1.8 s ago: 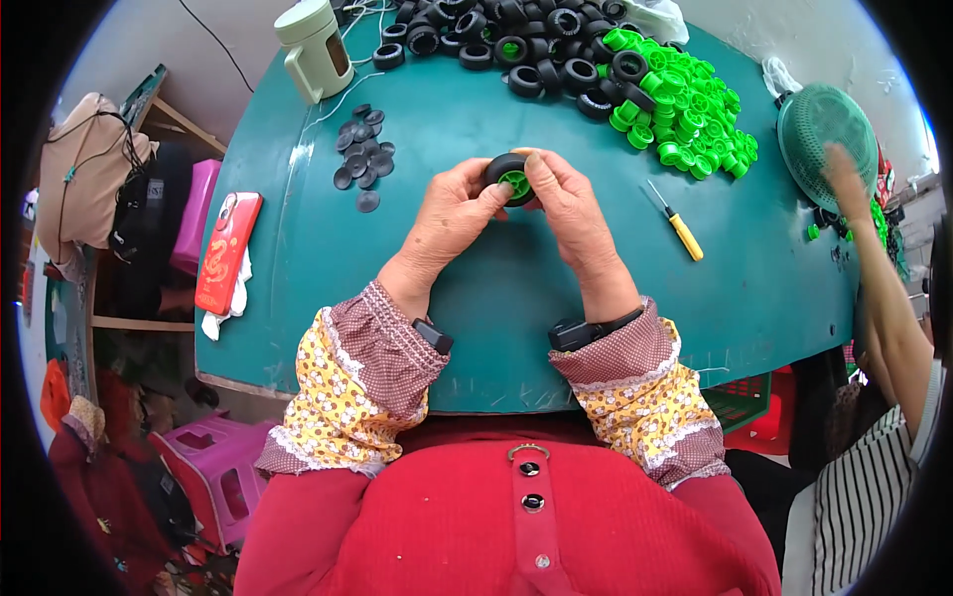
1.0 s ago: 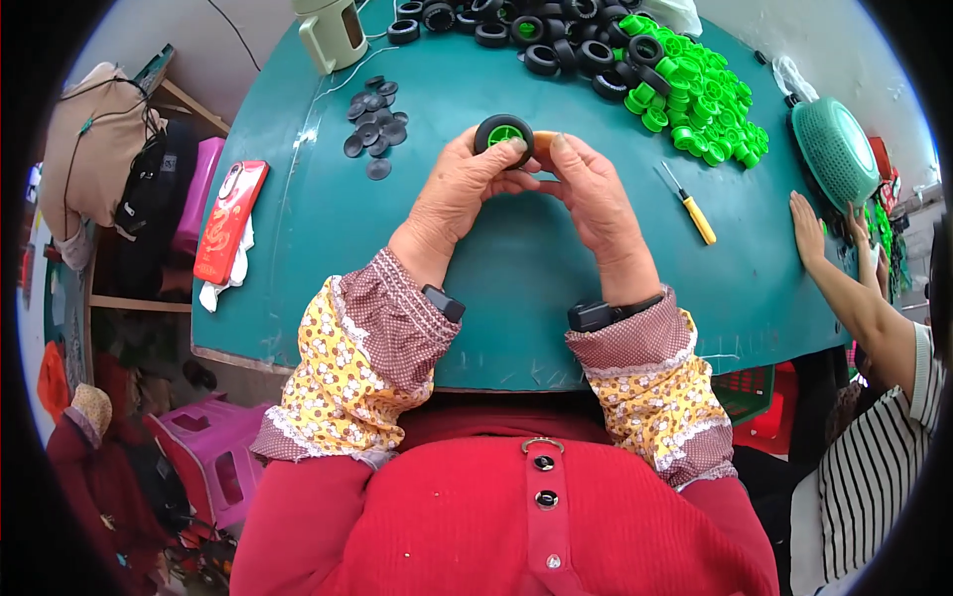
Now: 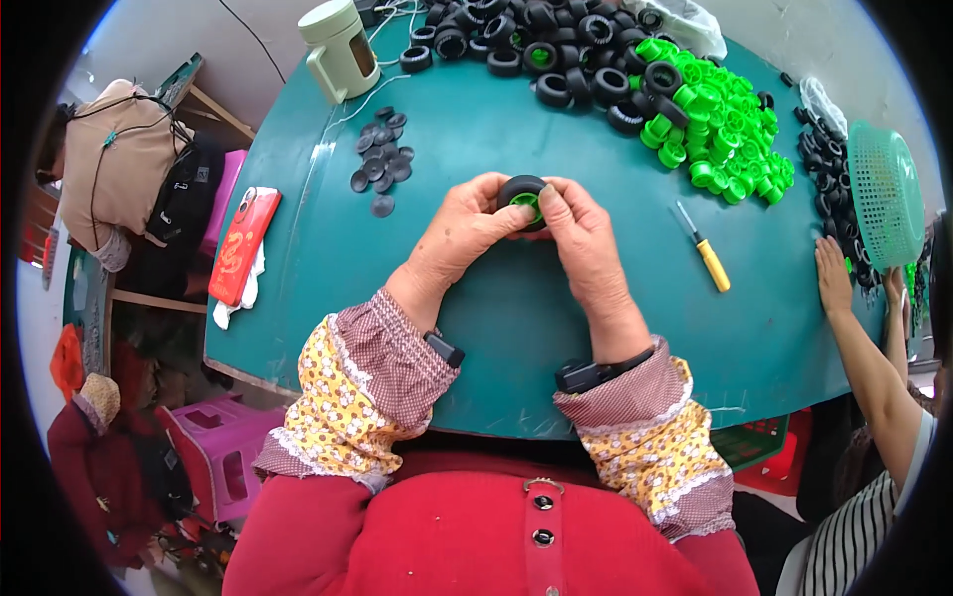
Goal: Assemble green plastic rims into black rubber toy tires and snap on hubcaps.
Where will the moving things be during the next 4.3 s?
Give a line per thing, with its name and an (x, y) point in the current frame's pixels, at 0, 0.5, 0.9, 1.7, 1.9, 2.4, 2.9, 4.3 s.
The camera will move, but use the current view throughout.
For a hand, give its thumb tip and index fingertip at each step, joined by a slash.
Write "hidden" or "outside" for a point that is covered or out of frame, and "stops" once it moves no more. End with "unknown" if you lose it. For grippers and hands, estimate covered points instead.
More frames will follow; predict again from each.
black toy wheel with green rim: (523, 203) (532, 211) (513, 184) (521, 199) (523, 203) (517, 184) (539, 207) (522, 201)
left hand: (530, 203)/(534, 190) (556, 233)/(557, 230) (524, 191)/(517, 165) (517, 201)/(521, 186) (528, 207)/(528, 187) (515, 188)/(520, 180) (514, 195)/(531, 204) (515, 192)/(524, 200)
right hand: (545, 186)/(527, 189) (547, 183)/(527, 199) (554, 179)/(533, 178) (550, 190)/(531, 178) (538, 192)/(526, 184) (519, 207)/(524, 182) (504, 232)/(538, 177) (498, 229)/(535, 180)

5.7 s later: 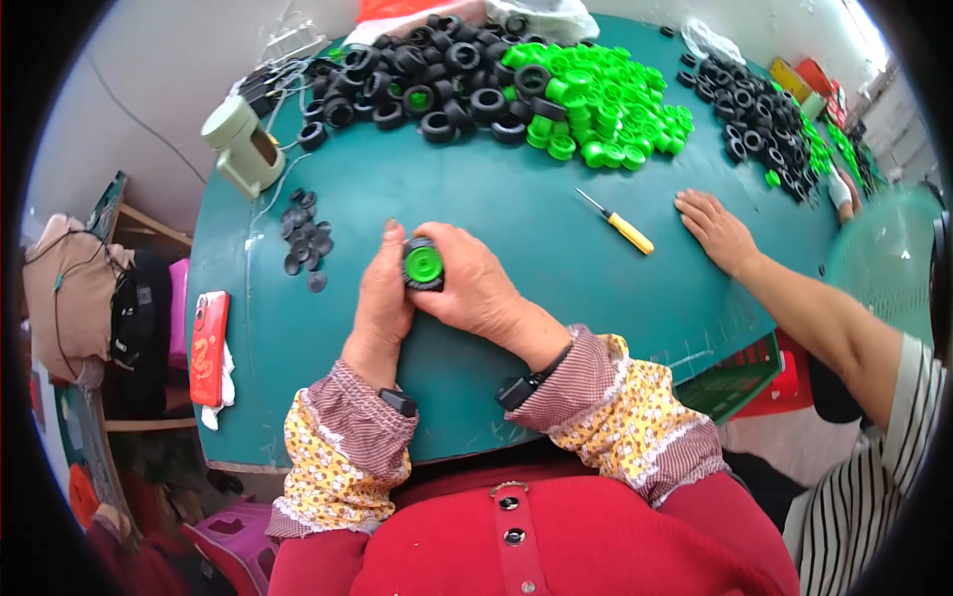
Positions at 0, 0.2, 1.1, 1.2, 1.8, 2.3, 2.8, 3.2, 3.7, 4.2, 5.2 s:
black toy wheel with green rim: (423, 264) (443, 245) (739, 371) (750, 390) hidden hidden hidden hidden hidden hidden hidden
black rubber toy tire: (459, 118) (459, 118) (459, 118) (459, 118) (459, 118) (461, 109) (440, 176) (441, 245) (439, 247) (405, 226) (421, 236)
green plastic rim: hidden hidden hidden hidden hidden hidden hidden (587, 152) (592, 150) (446, 207) (424, 244)
left hand: (389, 225)/(420, 231) (430, 231)/(444, 227) (396, 219)/(412, 223) (398, 217)/(414, 222) (412, 235)/(426, 240) (435, 237)/(448, 242) (436, 226)/(440, 215) (457, 259)/(443, 230) (449, 245)/(440, 227) (384, 217)/(410, 212) (423, 227)/(442, 219)
right hand: (415, 285)/(422, 232) (424, 264)/(441, 217) (771, 371)/(721, 372) (767, 389)/(736, 386) (747, 270)/(742, 255) (456, 127)/(472, 105) (466, 155)/(459, 184) (517, 215)/(514, 216) (578, 163)/(605, 138) (456, 225)/(459, 197) (434, 259)/(457, 240)

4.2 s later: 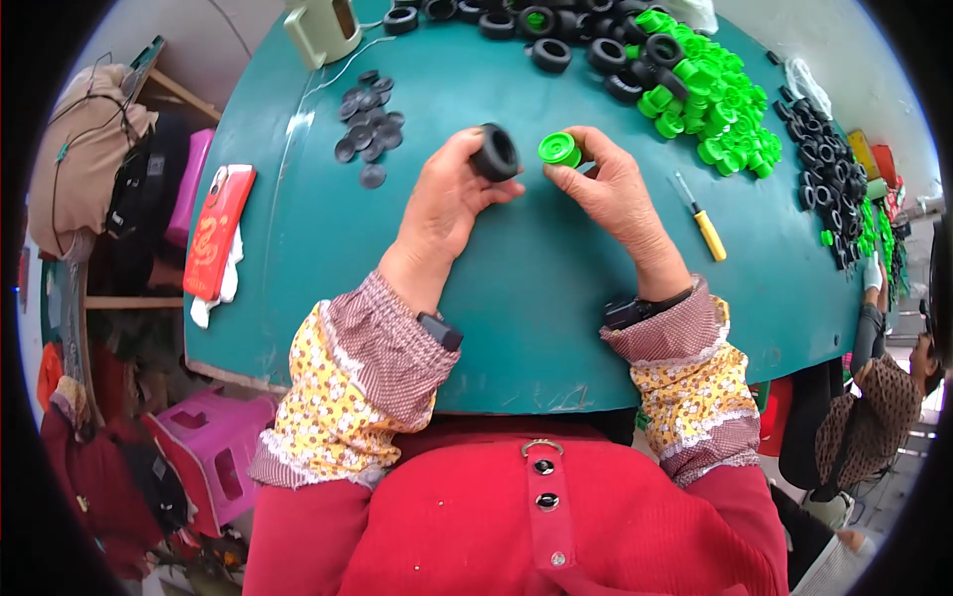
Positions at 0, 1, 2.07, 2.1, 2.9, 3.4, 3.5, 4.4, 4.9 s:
black rubber toy tire: (494, 152) (513, 170) (524, 172) (523, 173) (515, 167) (515, 166) (514, 170) (517, 165) (523, 167)
green plastic rim: (558, 149) (534, 183) (531, 171) (529, 172) (522, 166) (527, 167) stops
left hand: (472, 134)/(501, 139) (521, 161)/(535, 158) (548, 174)/(538, 156) (548, 174)/(538, 156) (531, 158)/(527, 148) (530, 174)/(522, 146) (527, 178)/(518, 148) (543, 189)/(528, 156) (536, 182)/(537, 183)
right hand: (548, 169)/(557, 140) (523, 200)/(546, 186) (534, 163)/(514, 165) (534, 163)/(514, 165) (530, 164)/(508, 169) (525, 166)/(506, 163) (521, 172)/(501, 170) (547, 155)/(522, 152) (553, 156)/(527, 155)

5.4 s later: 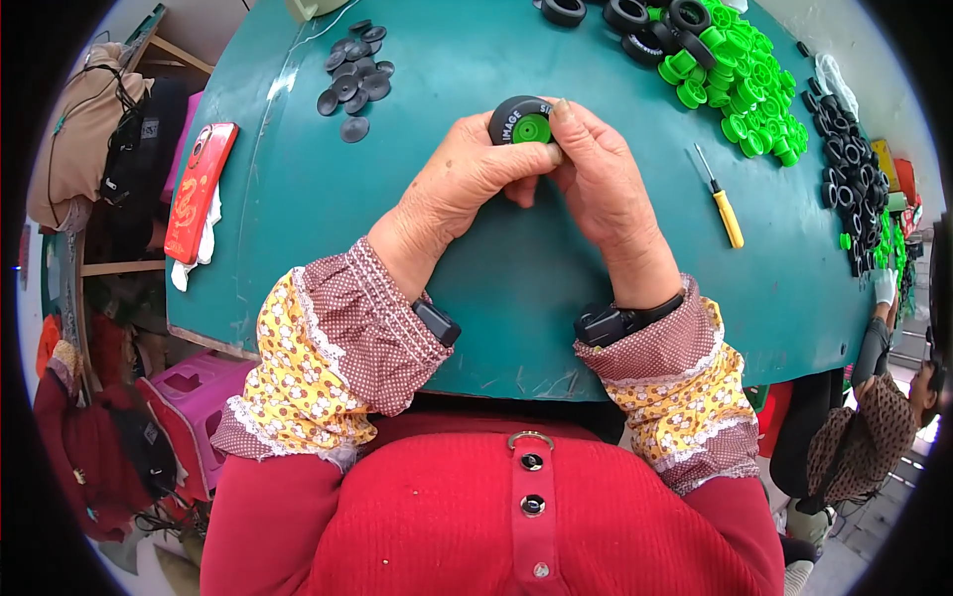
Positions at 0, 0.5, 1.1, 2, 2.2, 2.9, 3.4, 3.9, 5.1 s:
black rubber toy tire: (524, 127) (531, 128) (527, 126) (540, 135) (526, 132) (532, 129) (543, 137) (522, 112) (520, 113)
green plastic rim: (530, 131) (539, 133) (530, 128) (545, 141) (530, 140) (536, 133) (550, 143) (525, 113) (521, 113)
left hand: (562, 149)/(558, 147) (555, 158)/(552, 161) (553, 142)/(558, 129) (563, 161)/(565, 159) (549, 156)/(552, 154) (559, 146)/(565, 144) (568, 162)/(574, 158) (542, 125)/(540, 131) (531, 114)/(540, 131)
right hand: (562, 100)/(524, 111) (566, 103)/(535, 122) (566, 95)/(523, 113) (576, 107)/(544, 117) (567, 103)/(528, 111) (562, 105)/(529, 111) (576, 106)/(545, 118) (568, 100)/(541, 105) (527, 123)/(534, 78)

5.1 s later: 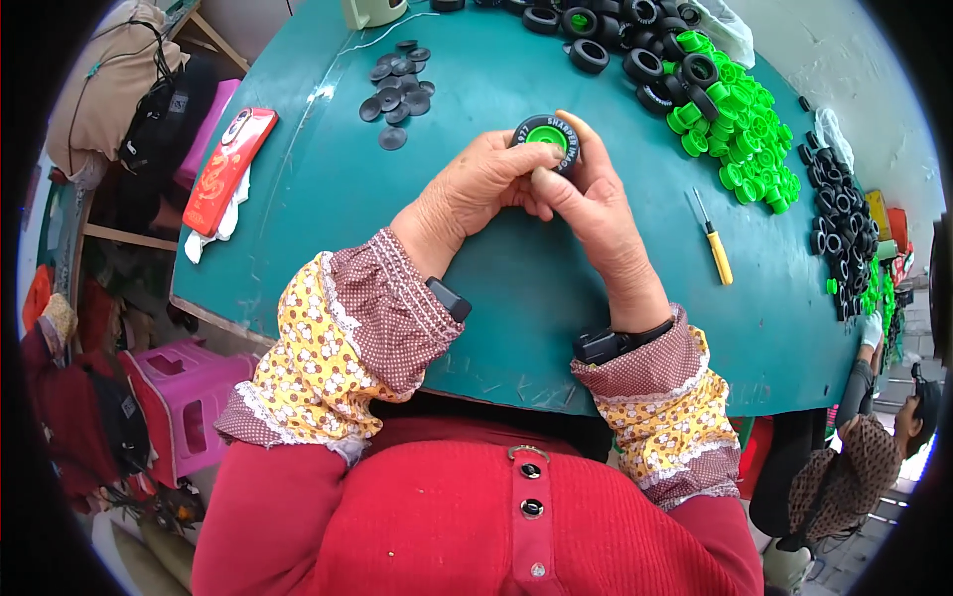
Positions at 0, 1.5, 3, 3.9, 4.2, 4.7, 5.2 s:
black rubber toy tire: (545, 145) (539, 191) (518, 127) (514, 136) (514, 136) (515, 149) (519, 150)
green plastic rim: (546, 145) (539, 190) (520, 126) (520, 143) (518, 143) (519, 151) (521, 159)
yellow-handled screwdriver: (715, 240) (715, 240) (633, 185) (567, 171) (563, 167) (554, 186) (558, 183)
left hand: (555, 146)/(560, 163) (544, 138)/(560, 157) (498, 98)/(531, 113) (535, 149)/(532, 120) (533, 153)/(533, 120) (507, 159)/(524, 134) (527, 166)/(531, 143)
right hand: (552, 154)/(560, 116) (511, 217)/(540, 151) (627, 153)/(620, 142) (556, 157)/(540, 142) (550, 167)/(541, 145) (546, 183)/(536, 169) (549, 174)/(543, 167)

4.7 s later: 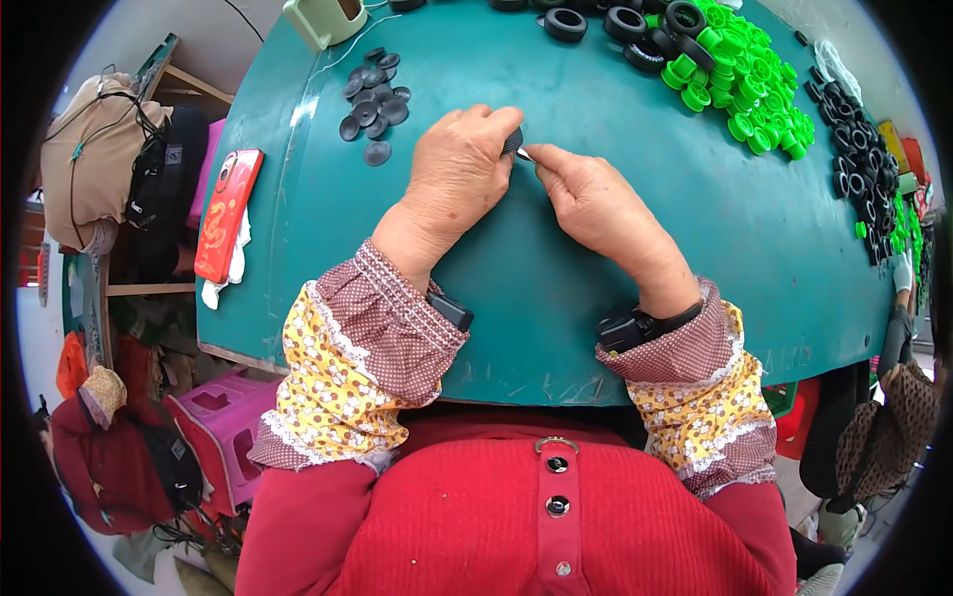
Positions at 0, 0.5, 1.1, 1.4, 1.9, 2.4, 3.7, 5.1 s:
black rubber toy tire: (506, 139) (509, 139) (520, 136) (524, 139) (524, 134) (523, 131) (525, 126) (458, 102)
green plastic rim: (510, 140) (513, 148) (522, 143) (526, 148) (528, 143) (528, 140) (530, 135) (457, 96)
yellow-handled screwdriver: (548, 173) (550, 171) (554, 169) (549, 174) (553, 173) (554, 171) (567, 195) (649, 160)
left hand: (500, 150)/(512, 121) (521, 154)/(521, 129) (539, 150)/(532, 114) (541, 169)/(543, 145) (545, 145)/(536, 118) (541, 141)/(536, 113) (542, 135)/(538, 106) (471, 91)/(478, 99)
right hand: (543, 169)/(531, 155) (544, 159)/(538, 152) (549, 152)/(543, 125) (551, 152)/(543, 133) (556, 152)/(545, 126) (551, 148)/(541, 119) (550, 145)/(538, 121) (649, 146)/(642, 121)

